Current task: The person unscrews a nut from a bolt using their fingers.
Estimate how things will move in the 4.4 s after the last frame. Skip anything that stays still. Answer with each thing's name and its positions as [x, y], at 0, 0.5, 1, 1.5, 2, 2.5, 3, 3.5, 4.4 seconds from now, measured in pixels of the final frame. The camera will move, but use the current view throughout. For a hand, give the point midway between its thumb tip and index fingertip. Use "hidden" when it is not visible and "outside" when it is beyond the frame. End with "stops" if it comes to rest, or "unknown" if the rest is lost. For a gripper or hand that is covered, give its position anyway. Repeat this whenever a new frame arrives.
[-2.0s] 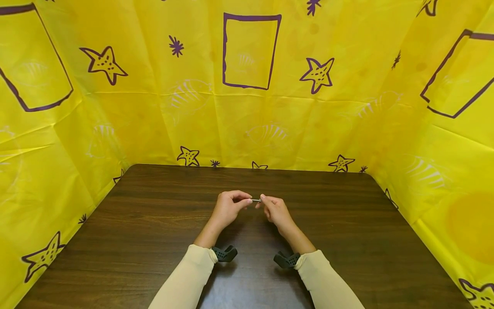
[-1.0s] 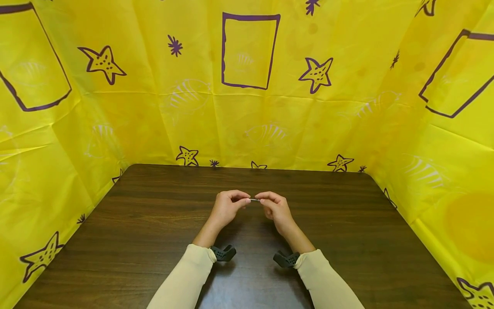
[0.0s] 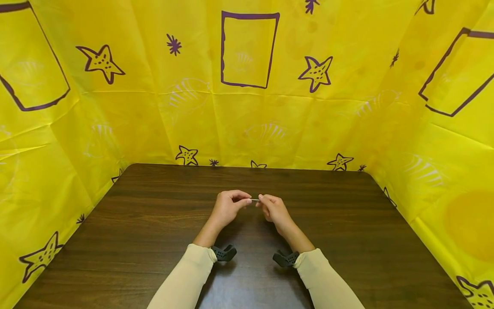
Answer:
small metal bolt: [255, 200] [253, 198] [254, 199] [255, 199] [254, 200] [253, 198] [252, 198] [250, 203] [246, 213]
small metal nut: [259, 200] [258, 198] [259, 199] [260, 199] [259, 200] [257, 198] [257, 198] [257, 205] [255, 212]
left hand: [249, 201] [247, 200] [247, 200] [248, 200] [248, 200] [247, 199] [246, 199] [245, 204] [240, 214]

